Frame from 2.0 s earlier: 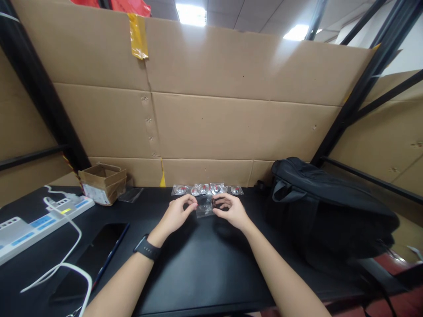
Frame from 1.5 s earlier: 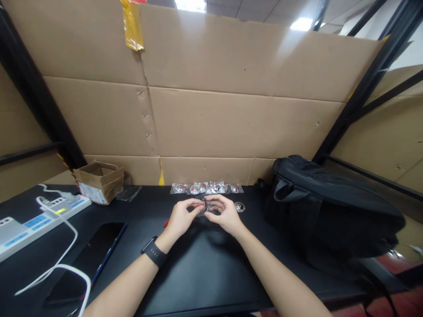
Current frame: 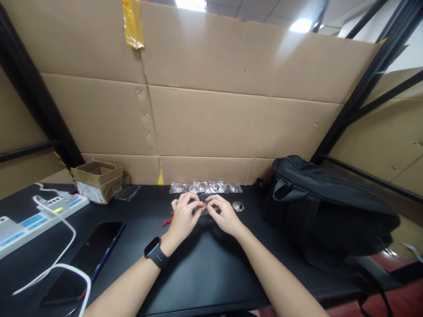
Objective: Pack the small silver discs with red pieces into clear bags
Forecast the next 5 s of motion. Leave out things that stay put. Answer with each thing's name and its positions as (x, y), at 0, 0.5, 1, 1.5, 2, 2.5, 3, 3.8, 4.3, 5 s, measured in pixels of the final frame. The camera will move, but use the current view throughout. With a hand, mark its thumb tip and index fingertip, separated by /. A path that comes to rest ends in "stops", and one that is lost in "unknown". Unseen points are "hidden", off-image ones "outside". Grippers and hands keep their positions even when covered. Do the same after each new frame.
small silver disc: (206, 207) (209, 216) (220, 209) (223, 206) hidden hidden hidden hidden hidden (223, 208)
small silver disc: (238, 206) (238, 206) (238, 206) (237, 206) (216, 201) (205, 205) (205, 205) (206, 208) (209, 225) (204, 222)
small red piece: (202, 207) (208, 215) (222, 204) (224, 203) hidden hidden hidden hidden hidden (225, 204)
small red piece: hidden hidden (175, 215) (181, 206) (201, 205) (201, 206) (201, 206) (202, 209) (208, 220) (203, 216)
left hand: (203, 207)/(204, 208) (210, 221)/(211, 215) (174, 210)/(177, 210) (181, 205)/(181, 206) (200, 206)/(201, 203) (202, 205)/(203, 206) (201, 205)/(203, 206) (202, 208)/(204, 207) (210, 224)/(210, 223) (204, 217)/(204, 218)
right hand: (208, 207)/(206, 211) (212, 214)/(213, 218) (226, 202)/(225, 206) (238, 210)/(234, 201) (218, 208)/(216, 195) (205, 214)/(207, 201) (205, 215)/(207, 201) (209, 207)/(208, 213) (211, 215)/(212, 220) (225, 207)/(222, 206)

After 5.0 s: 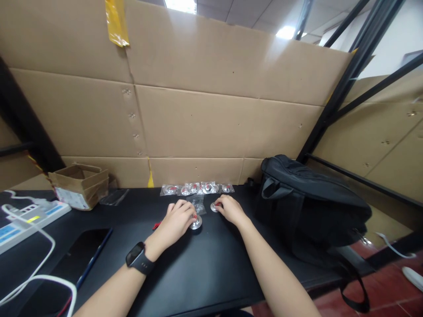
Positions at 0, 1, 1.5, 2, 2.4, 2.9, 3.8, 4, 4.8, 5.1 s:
small silver disc: (215, 208) (203, 206) (200, 204) (198, 204) (211, 207) (209, 212) (201, 214) (201, 214) (196, 213) (191, 210)
small silver disc: (196, 223) (194, 206) (196, 205) (197, 204) (210, 208) (208, 213) (201, 215) (200, 215) (194, 214) (189, 211)
small clear plastic bag: (198, 206) (198, 206) (198, 206) (198, 206) (198, 204) (195, 206) (191, 207) (191, 207) (186, 211) (183, 212)
small red piece: (217, 204) (208, 203) (206, 205) (204, 207) (215, 205) (210, 208) (203, 209) (204, 211) (197, 208) (192, 208)
small red piece: (195, 217) (191, 204) (192, 204) (193, 205) hidden hidden hidden hidden hidden hidden
left hand: (196, 218)/(195, 219) (190, 203)/(190, 204) (192, 202)/(192, 203) (194, 204)/(193, 204) (194, 222)/(198, 215) (198, 228)/(207, 219) (196, 231)/(205, 223) (195, 232)/(205, 223) (188, 233)/(203, 228) (183, 229)/(199, 233)
right hand: (217, 207)/(214, 206) (206, 205)/(205, 208) (201, 203)/(202, 204) (198, 213)/(198, 198) (210, 214)/(211, 206) (208, 217)/(206, 210) (202, 216)/(203, 212) (204, 215)/(204, 211) (203, 211)/(207, 208) (201, 209)/(202, 206)

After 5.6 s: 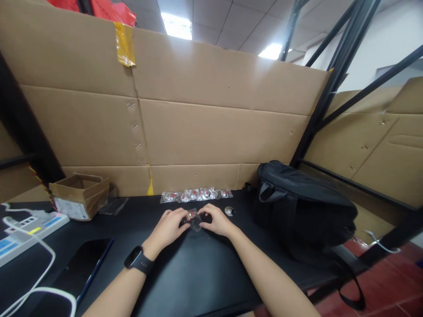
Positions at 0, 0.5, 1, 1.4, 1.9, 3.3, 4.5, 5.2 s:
small silver disc: (192, 216) (194, 216) (194, 221) (195, 219) (222, 186) hidden hidden hidden
small silver disc: (192, 217) (194, 217) (194, 222) (195, 220) (221, 186) hidden hidden hidden
small silver disc: (229, 211) (229, 211) (229, 211) (229, 211) (229, 211) (228, 208) (199, 213) (197, 213)
small clear plastic bag: (194, 219) (195, 217) (195, 222) (196, 219) (221, 186) hidden hidden hidden
small clear plastic bag: hidden hidden hidden hidden (114, 205) (205, 210) stops
small red piece: (192, 214) hidden hidden hidden (222, 185) hidden hidden hidden
small red piece: hidden hidden hidden hidden (163, 231) (166, 227) (196, 213) (194, 215)
left hand: (188, 224)/(190, 221) (188, 217)/(187, 225) (190, 217)/(191, 215) (192, 219)/(193, 219) (149, 210)/(149, 205) (162, 231)/(165, 231) (197, 212)/(198, 215) (195, 212)/(197, 214)
right hand: (201, 224)/(198, 216) (203, 216)/(203, 221) (202, 228)/(195, 219) (199, 223)/(196, 215) (225, 189)/(227, 186) (227, 213)/(225, 206) (200, 222)/(204, 211) (199, 223)/(202, 213)

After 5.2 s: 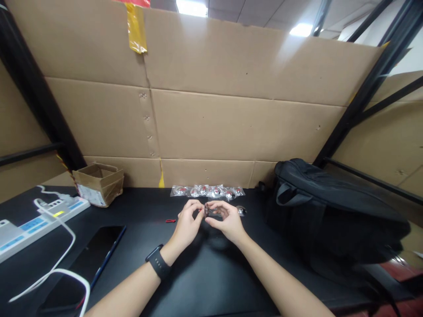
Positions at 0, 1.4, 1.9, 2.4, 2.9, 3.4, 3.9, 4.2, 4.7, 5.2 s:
small silver disc: (206, 210) (210, 232) stops
small silver disc: (241, 211) (241, 211) (240, 212) (239, 214) (241, 217) (235, 211) (235, 211) (234, 212) stops
small red piece: (202, 211) (212, 226) (212, 230) stops
small red piece: (171, 221) (171, 221) (172, 221) (188, 216) (197, 214) (193, 211) (196, 224) (198, 222) (180, 218) (154, 234)
left hand: (204, 209)/(206, 211) (211, 223)/(213, 218) (171, 220)/(175, 216) (189, 216)/(186, 218) (198, 215)/(201, 215) (196, 213)/(194, 213) (194, 224)/(197, 220) (197, 219)/(196, 222) (175, 218)/(183, 208) (152, 233)/(159, 223)
right hand: (207, 221)/(211, 210) (215, 221)/(214, 224) (239, 218)/(234, 206) (242, 221)/(238, 210) (245, 226)/(236, 213) (234, 221)/(229, 207) (233, 220)/(228, 207) (232, 221)/(227, 208) (230, 220)/(226, 208) (228, 220)/(225, 207)

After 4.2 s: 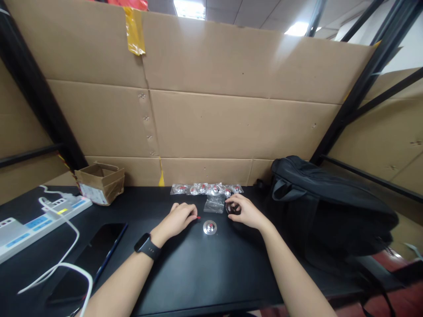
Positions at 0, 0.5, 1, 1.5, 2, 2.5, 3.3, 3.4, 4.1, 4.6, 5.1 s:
small silver disc: (232, 208) (230, 209) (230, 209) (218, 205) (215, 206) (214, 207) (214, 208) (213, 207) (230, 211) (231, 218) (232, 215)
small red piece: (198, 218) (179, 215) (152, 233) (212, 207) (211, 208) (209, 209) (211, 208) (210, 207) (230, 210) (232, 216) (233, 213)
left hand: (196, 216)/(195, 219) (175, 215)/(182, 205) (153, 229)/(160, 220) (214, 203)/(214, 203) (214, 208)/(216, 208) (212, 208)/(214, 209) (211, 208)/(213, 211) (211, 207)/(213, 209) (203, 208)/(209, 206) (205, 211)/(208, 211) (209, 216)/(205, 213)
right hand: (230, 217)/(225, 205) (229, 216)/(224, 205) (227, 216)/(223, 204) (217, 214)/(217, 198) (215, 215)/(215, 200) (214, 215)/(214, 201) (213, 215)/(217, 208) (215, 210)/(215, 208) (229, 205)/(229, 210) (232, 217)/(231, 217) (233, 222)/(228, 213)

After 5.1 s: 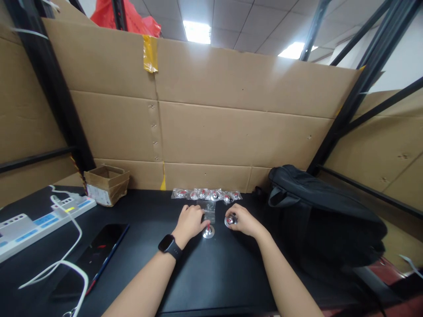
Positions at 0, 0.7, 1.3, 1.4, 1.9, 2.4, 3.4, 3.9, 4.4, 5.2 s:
small silver disc: (231, 220) (230, 220) (216, 213) (214, 215) (212, 215) (212, 215) (209, 212) (208, 209) (202, 207) (202, 207)
small clear plastic bag: (208, 211) (204, 209) (199, 207) (199, 206) (202, 207) (204, 207) stops
small red piece: (231, 218) (230, 218) (217, 212) (211, 213) (211, 212) (212, 212) hidden hidden hidden (203, 205)
left hand: (208, 220)/(204, 218) (204, 216)/(200, 215) (203, 217)/(206, 212) (204, 217)/(207, 212) (206, 220)/(210, 212) (207, 223)/(211, 212) (204, 228)/(213, 231) (202, 230)/(215, 233) (201, 218)/(205, 218) (198, 221)/(204, 218)
right hand: (231, 227)/(227, 218) (229, 229)/(223, 216) (213, 218)/(214, 211) (211, 220)/(212, 214) (215, 219)/(211, 214) (214, 218)/(215, 214) (210, 214)/(208, 207) (212, 213)/(208, 206) (211, 228)/(207, 217) (209, 235)/(210, 234)

